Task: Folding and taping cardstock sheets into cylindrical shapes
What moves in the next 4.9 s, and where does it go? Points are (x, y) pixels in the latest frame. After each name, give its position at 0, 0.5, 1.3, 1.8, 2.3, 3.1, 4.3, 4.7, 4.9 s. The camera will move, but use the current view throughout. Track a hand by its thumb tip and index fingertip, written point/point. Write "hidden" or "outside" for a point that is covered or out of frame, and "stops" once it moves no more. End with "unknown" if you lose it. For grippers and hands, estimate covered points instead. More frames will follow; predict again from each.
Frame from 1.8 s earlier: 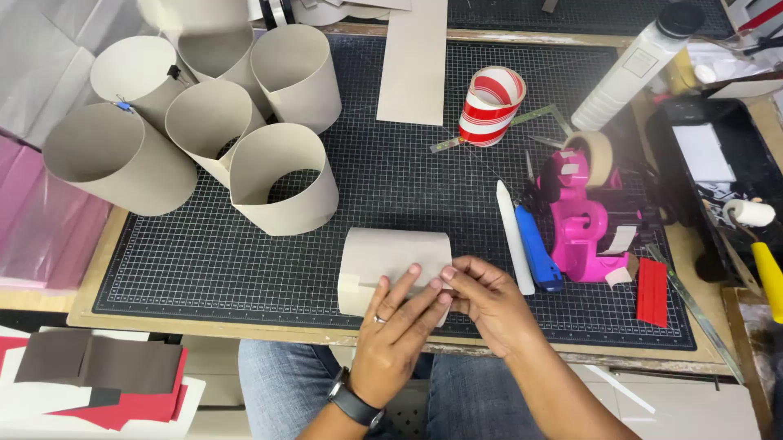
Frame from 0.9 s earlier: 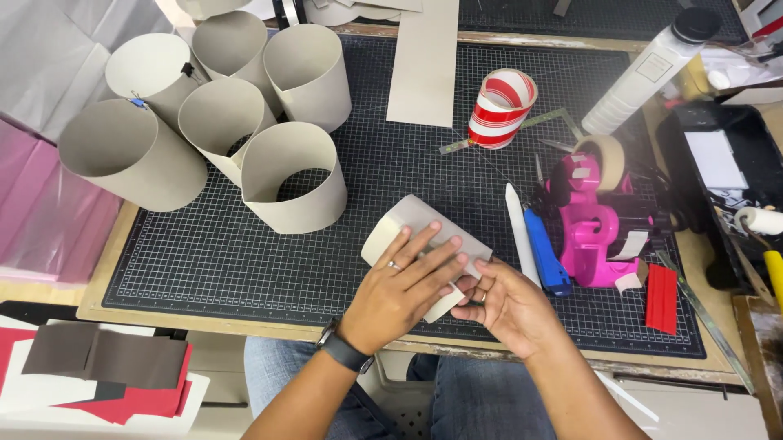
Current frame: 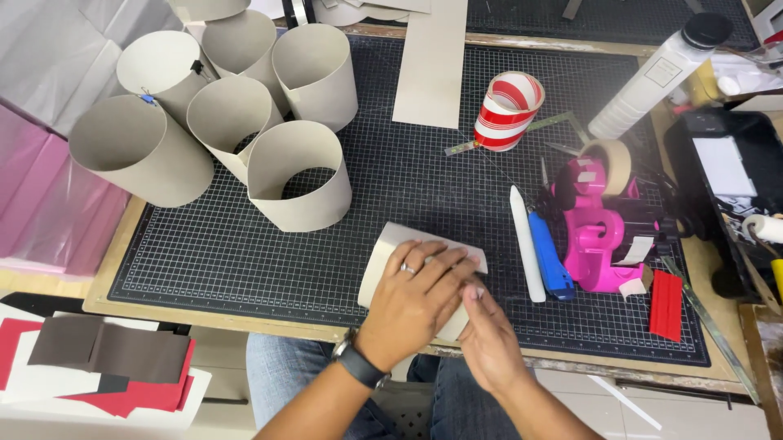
left hand: (467, 286)/(476, 260) (461, 296)/(469, 272) (461, 298)/(467, 283) (459, 296)/(463, 284) (458, 296)/(461, 285) (457, 296)/(459, 287) (458, 296)/(458, 291) (457, 300)/(460, 295) (456, 304)/(460, 293)
right hand: (469, 293)/(449, 272) (497, 272)/(452, 265) (475, 280)/(471, 280) (471, 280)/(469, 280) (471, 281)/(471, 276) (471, 283)/(466, 279) (470, 282)/(463, 284) stops

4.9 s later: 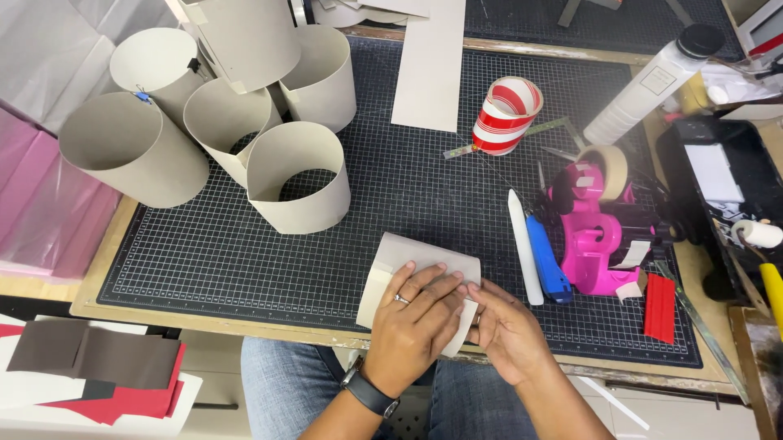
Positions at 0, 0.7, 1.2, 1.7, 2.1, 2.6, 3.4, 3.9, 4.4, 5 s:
left hand: (460, 308)/(464, 297) (458, 314)/(464, 300) (460, 318)/(467, 303) (460, 319)/(469, 300) (462, 318)/(471, 301) (463, 293)/(471, 274) (462, 312)/(473, 293) stops
right hand: (470, 289)/(465, 289) (474, 292)/(467, 292) (475, 298)/(465, 295) (473, 298)/(462, 300) (475, 297)/(463, 298) (471, 271)/(465, 278) (470, 285)/(462, 298) (470, 287)/(454, 293) (467, 287)/(454, 295) (475, 294)/(460, 291)

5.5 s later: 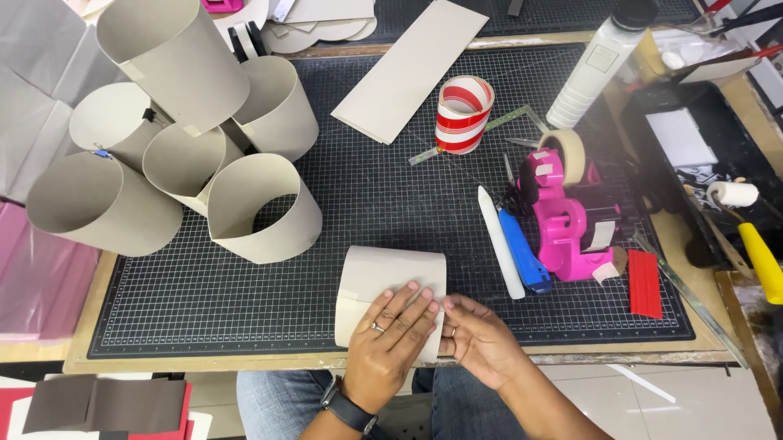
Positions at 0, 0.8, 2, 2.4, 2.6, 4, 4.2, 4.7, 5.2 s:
small piece of masking tape: (602, 235) (602, 235) (602, 235) (602, 235) (602, 235) (602, 235) (602, 235) (603, 236) (497, 291)
right hand: (448, 306)/(442, 306) (444, 305)/(438, 306) (447, 308)/(438, 308) (445, 307)/(438, 307) (444, 306)/(439, 307) (459, 307)/(447, 304) (527, 303)/(510, 311) (604, 237)/(615, 232) (508, 302)/(507, 265)

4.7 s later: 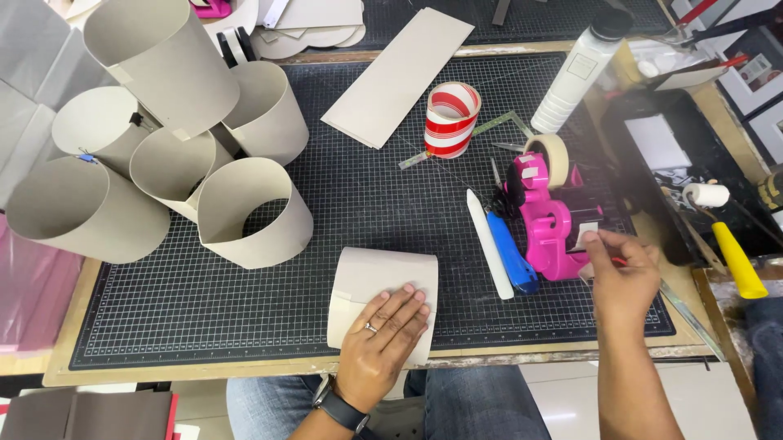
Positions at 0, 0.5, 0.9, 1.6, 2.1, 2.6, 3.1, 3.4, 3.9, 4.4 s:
small piece of masking tape: (587, 235) (485, 289) (433, 312) (433, 312) (431, 313) (429, 313) (428, 313) (427, 310) stops
right hand: (588, 235)/(598, 231) (498, 300)/(497, 263) (437, 311)/(433, 263) (434, 310)/(433, 260) (427, 310)/(433, 263) (425, 310)/(432, 265) (438, 312)/(429, 263) (435, 309)/(431, 255) (423, 304)/(432, 243) (412, 305)/(434, 231)

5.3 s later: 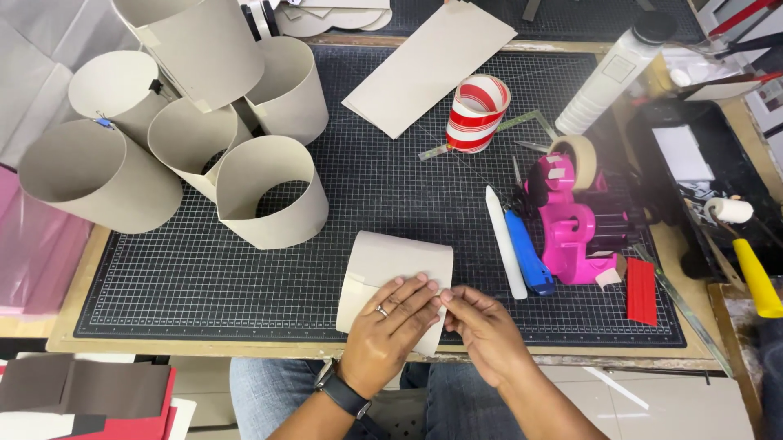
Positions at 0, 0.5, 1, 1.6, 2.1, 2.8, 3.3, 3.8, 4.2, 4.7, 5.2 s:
grey cardstock cylinder: (395, 290) (394, 291) (393, 290) (393, 290) (394, 289) (402, 293) (416, 296) (416, 298) (413, 308) (416, 304) (419, 307)
small piece of masking tape: (443, 301) hidden hidden hidden hidden (452, 323) (463, 357) hidden hidden hidden (465, 358)
left hand: (429, 317)/(440, 307) (435, 316)/(441, 302) (434, 314)/(439, 297) (434, 313)/(439, 296) (428, 315)/(439, 295) (347, 324)/(321, 290) (371, 312)/(374, 298) (378, 308)/(371, 315) (382, 309)/(380, 296) (390, 326)/(388, 308) (388, 326)/(388, 313)
right hand: (444, 297)/(442, 302) (444, 293)/(429, 302) (478, 295)/(430, 312) (441, 303)/(430, 313) (443, 295)/(433, 297) (452, 322)/(448, 339) (459, 365)/(454, 356) (462, 353)/(447, 350) (461, 351)/(440, 346) (451, 311)/(442, 293) (456, 316)/(442, 299)

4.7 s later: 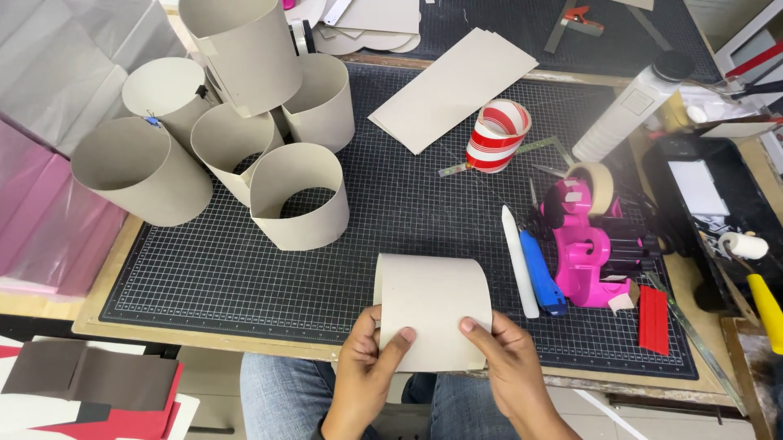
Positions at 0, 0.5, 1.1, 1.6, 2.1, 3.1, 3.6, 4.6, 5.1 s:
grey cardstock cylinder: (433, 313) (436, 316) (463, 288) (461, 280) (436, 303) (430, 314) (427, 315) (174, 268) (192, 248)
small piece of masking tape: hidden (478, 370) (501, 342) (506, 338) (489, 366) (480, 378) (477, 377) hidden hidden
left hand: (408, 331)/(406, 314) (406, 331)/(406, 320) (388, 332)/(387, 298) (414, 361)/(387, 301) (443, 376)/(425, 332) (389, 335)/(399, 349) (411, 348)/(405, 360) (226, 285)/(207, 297) (249, 294)/(184, 250)
right hand: (465, 323)/(457, 305) (471, 328)/(457, 311) (504, 303)/(501, 285) (520, 299)/(509, 280) (498, 315)/(481, 301) (492, 323)/(478, 306) (487, 322)/(469, 304) (465, 332)/(445, 336) (464, 335)/(443, 336)

